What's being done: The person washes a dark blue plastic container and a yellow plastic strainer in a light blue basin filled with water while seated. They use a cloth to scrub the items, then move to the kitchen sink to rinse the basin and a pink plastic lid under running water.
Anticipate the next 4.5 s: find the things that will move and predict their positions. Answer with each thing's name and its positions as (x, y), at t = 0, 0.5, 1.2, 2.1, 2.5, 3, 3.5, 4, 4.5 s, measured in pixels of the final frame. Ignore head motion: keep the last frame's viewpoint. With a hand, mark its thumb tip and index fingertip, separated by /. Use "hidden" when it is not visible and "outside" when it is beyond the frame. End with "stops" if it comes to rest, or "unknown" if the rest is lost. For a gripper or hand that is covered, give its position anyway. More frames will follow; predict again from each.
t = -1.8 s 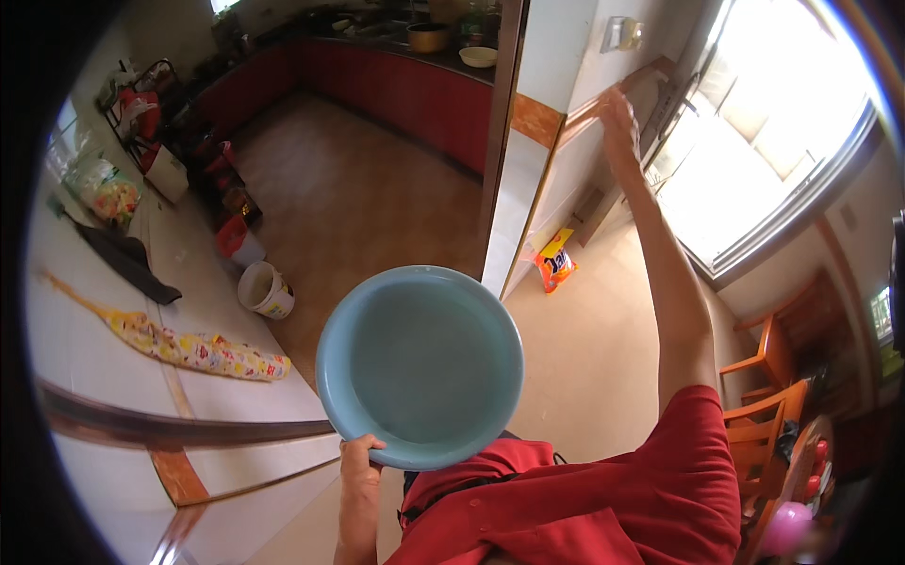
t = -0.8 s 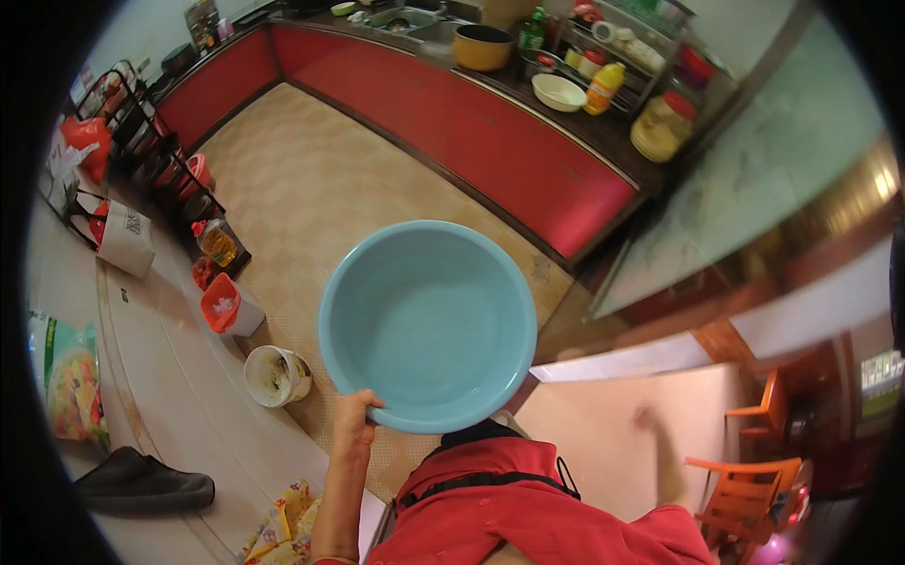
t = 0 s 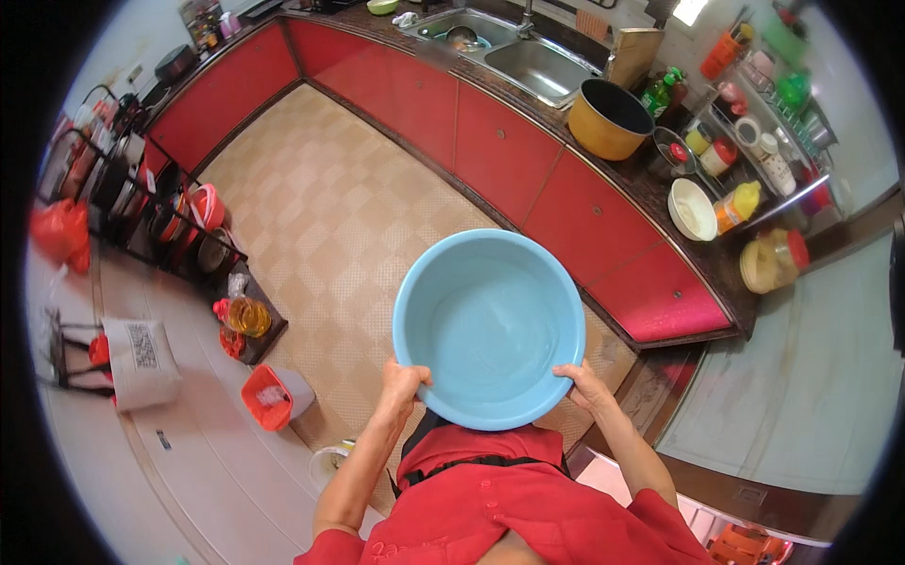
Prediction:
light blue plastic basin: (489, 329) (480, 165) (525, 64) (547, 58) (549, 51) (542, 51) (535, 86) (534, 107) (537, 82)
chrome gooseneck faucet: (527, 17) (527, 17) (527, 17) (527, 17) (527, 17) (527, 17) (527, 17) outside outside
left hand: (427, 376)/(424, 359) (416, 194)/(417, 192) (476, 73)/(482, 80) (509, 74)/(517, 84) (518, 83)/(532, 97) (523, 86)/(532, 99) outside/(470, 2) outside outside
right hand: (557, 366)/(554, 348) (542, 204)/(539, 200) (565, 85)/(571, 90) (582, 60)/(587, 66) (567, 33)/(575, 39) (552, 31)/(560, 36) (560, 103)/(568, 112) (545, 128)/(550, 140) (517, 52)/(531, 61)

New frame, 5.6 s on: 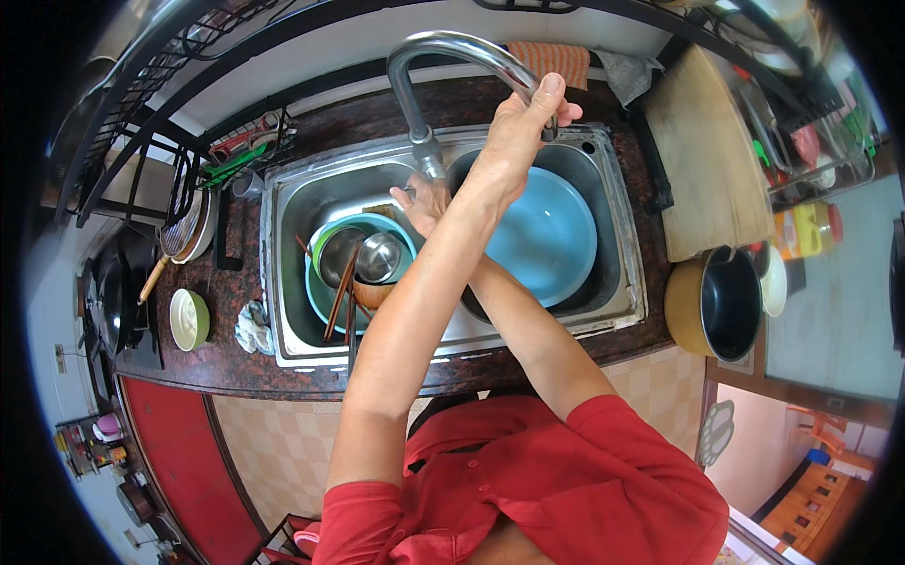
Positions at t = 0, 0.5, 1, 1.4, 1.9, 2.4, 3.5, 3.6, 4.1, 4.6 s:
chrome gooseneck faucet: (455, 45) (468, 42) (420, 69) (420, 69) (420, 69) hidden hidden hidden hidden hidden
left hand: (552, 73)/(567, 105) (558, 75)/(568, 107) (518, 207)/(507, 182) (529, 272)/(522, 248) (645, 376)/(655, 367) (755, 441)/(759, 438) (811, 432)/(810, 430) (813, 428)/(812, 427) (828, 400)/(826, 398) (853, 373)/(851, 372)
right hand: (397, 197)/(414, 183) (407, 208)/(425, 180) (534, 362)/(530, 352) (636, 432)/(635, 423) (688, 457)/(687, 452) (708, 483)/(705, 480) (748, 481)/(747, 482) (748, 482)/(748, 483) (815, 425)/(813, 424) (839, 386)/(838, 384)

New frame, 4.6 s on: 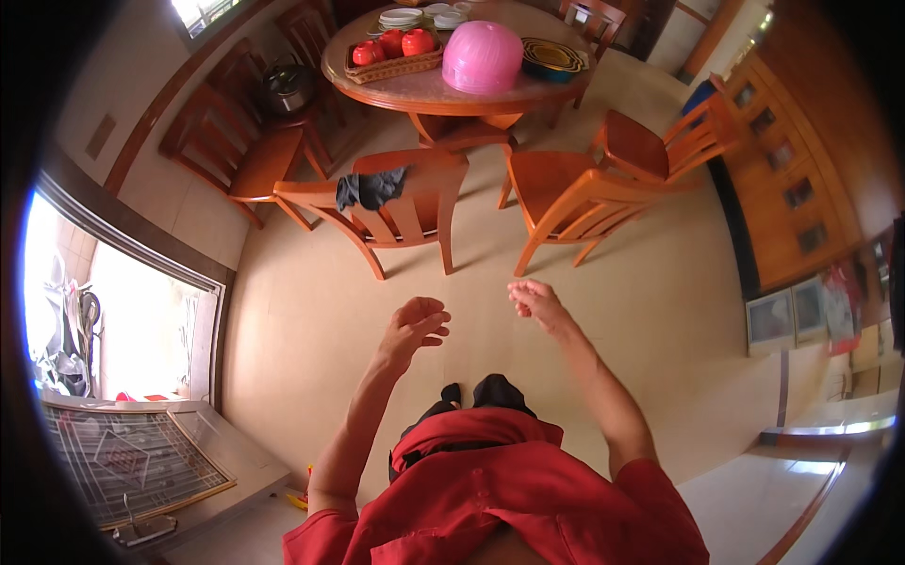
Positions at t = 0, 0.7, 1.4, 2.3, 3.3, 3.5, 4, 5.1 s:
pink mesh food cover: (482, 58) (482, 58) (487, 72) (471, 60) outside outside outside hidden
left hand: (440, 315)/(441, 308) (472, 67)/(457, 80) (458, 56)/(441, 65) (418, 71)/(413, 78) outside outside outside unknown
right hand: (514, 291)/(510, 288) (534, 88)/(531, 93) (529, 87)/(519, 93) (541, 52)/(519, 54) outside outside outside unknown

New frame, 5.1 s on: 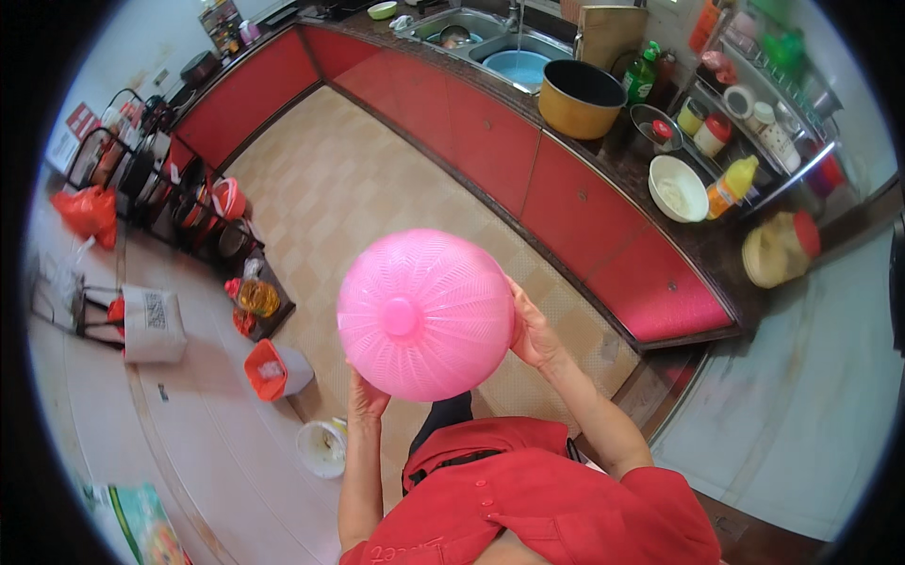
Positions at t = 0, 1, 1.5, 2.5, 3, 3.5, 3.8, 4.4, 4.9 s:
pink mesh food cover: (424, 315) (451, 74) (453, 93) (463, 101) hidden hidden hidden hidden hidden
yellow pot with black interior: (581, 99) (581, 99) (581, 99) (657, 208) (738, 288) (740, 293) (738, 239) (737, 251) (737, 251)
left hand: (351, 358)/(376, 336) (380, 98)/(402, 108) (410, 85)/(426, 99) (422, 83)/(431, 98) unknown
right hand: (523, 288)/(496, 275) (512, 81)/(494, 83) (509, 78)/(510, 85) (613, 191)/(626, 184) (709, 269)/(719, 265) (716, 268)/(732, 263) (702, 184)/(714, 180) (601, 52)/(604, 56) (621, 44)/(626, 48)

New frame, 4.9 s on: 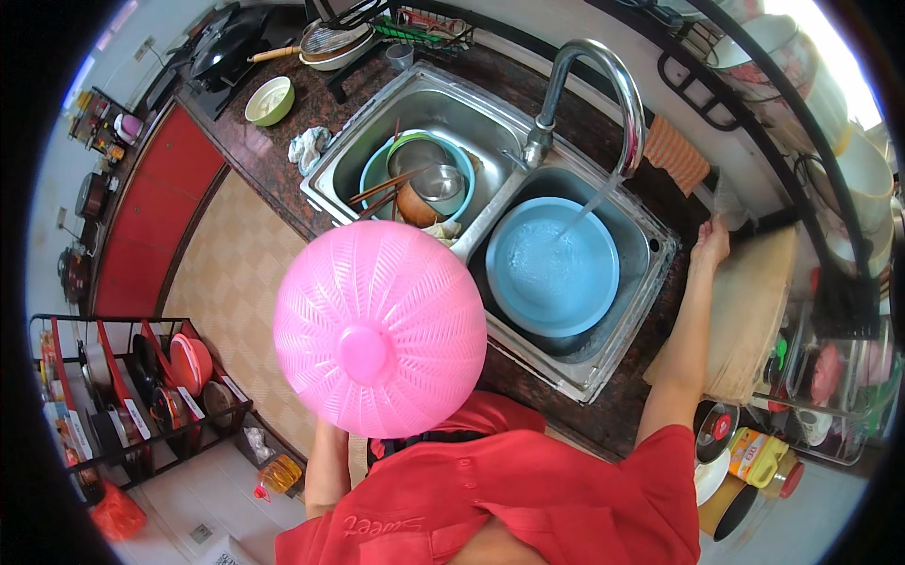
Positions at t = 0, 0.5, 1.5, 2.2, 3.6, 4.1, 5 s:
silver mesh dishcloth: (727, 205) (618, 283) (617, 410) (747, 399) (764, 365) (761, 366) (597, 372)
right hand: (714, 215)/(716, 215) (637, 305)/(638, 301) (631, 442)/(635, 424) (753, 416)/(754, 390) (761, 379)/(766, 357) (760, 380)/(767, 359) (626, 389)/(618, 371)

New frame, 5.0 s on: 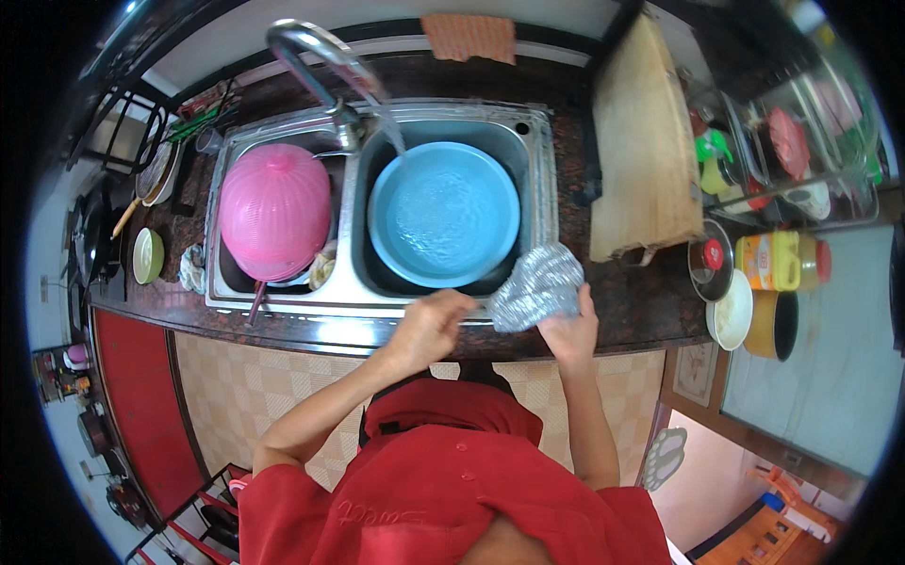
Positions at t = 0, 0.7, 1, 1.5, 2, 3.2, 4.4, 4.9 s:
pink mesh food cover: (276, 210) (276, 210) (276, 210) (262, 209) (276, 211) (256, 266) (282, 287) (277, 292)
silver mesh dishcloth: (537, 287) (456, 237) (455, 245) (385, 241) (385, 241) (466, 237) (470, 236) (476, 238)
left hand: (457, 319)/(473, 311) (251, 271)/(249, 260) (228, 231)/(225, 232) (242, 219)/(231, 210) (246, 221)/(233, 214) (211, 302)/(206, 282) (243, 327)/(237, 308) (235, 335)/(230, 315)
right hand: (582, 285)/(564, 271) (447, 262)/(450, 242) (450, 265)/(455, 250) (289, 179)/(291, 174) (289, 171)/(302, 167) (448, 248)/(459, 232) (437, 254)/(439, 241) (438, 251)/(442, 235)

